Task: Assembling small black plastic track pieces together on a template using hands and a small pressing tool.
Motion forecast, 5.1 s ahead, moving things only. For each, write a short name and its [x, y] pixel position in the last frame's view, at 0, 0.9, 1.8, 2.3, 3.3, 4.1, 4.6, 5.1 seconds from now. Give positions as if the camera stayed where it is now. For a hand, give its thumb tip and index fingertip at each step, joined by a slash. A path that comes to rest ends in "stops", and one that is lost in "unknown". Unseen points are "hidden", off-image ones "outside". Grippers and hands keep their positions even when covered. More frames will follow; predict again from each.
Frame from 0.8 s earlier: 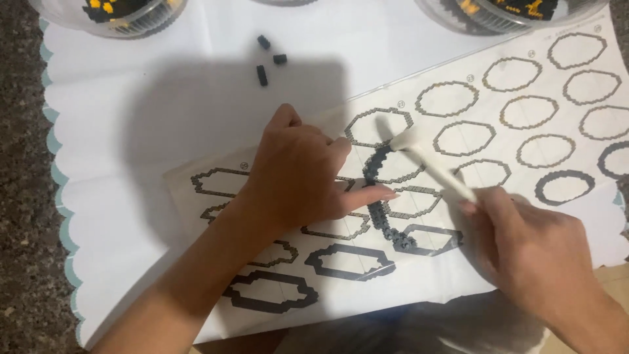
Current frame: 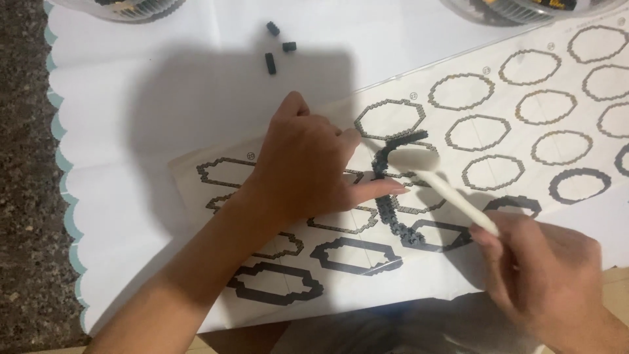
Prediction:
small white plastic mallet: [444, 189] [433, 250] [470, 279] [461, 274] [466, 188] [493, 99] [396, 59] [385, 46]
curved black brick assembly: [383, 200] [383, 200] [383, 200] [383, 200] [383, 200] [383, 200] [375, 187] [374, 174]
left hand: [401, 197]/[335, 165] [400, 187]/[317, 169] [398, 184]/[316, 168] [400, 184]/[318, 167] [396, 219]/[323, 173] [394, 236]/[396, 142] [406, 238]/[372, 171] [382, 117]/[357, 120]
right hand: [478, 230]/[483, 224] [473, 286]/[483, 289] [502, 311]/[499, 300] [488, 298]/[491, 303] [496, 236]/[487, 226] [523, 125]/[523, 137] [377, 94]/[379, 82] [371, 138]/[370, 132]

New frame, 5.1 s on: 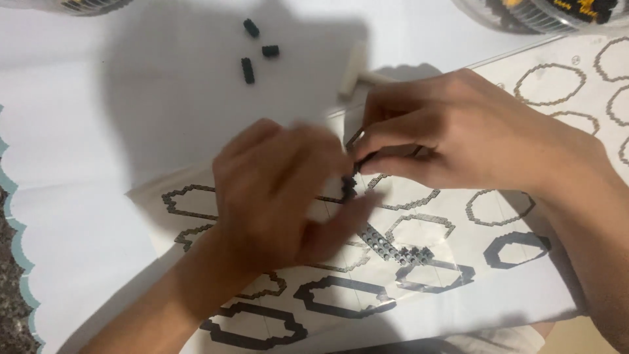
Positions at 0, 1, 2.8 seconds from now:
curved black brick assembly: [364, 228] [359, 226] [331, 215]
left hand: [375, 176]/[345, 166] [387, 172]/[392, 188] [362, 142]/[373, 162]
right hand: [363, 174]/[362, 164] outside unknown

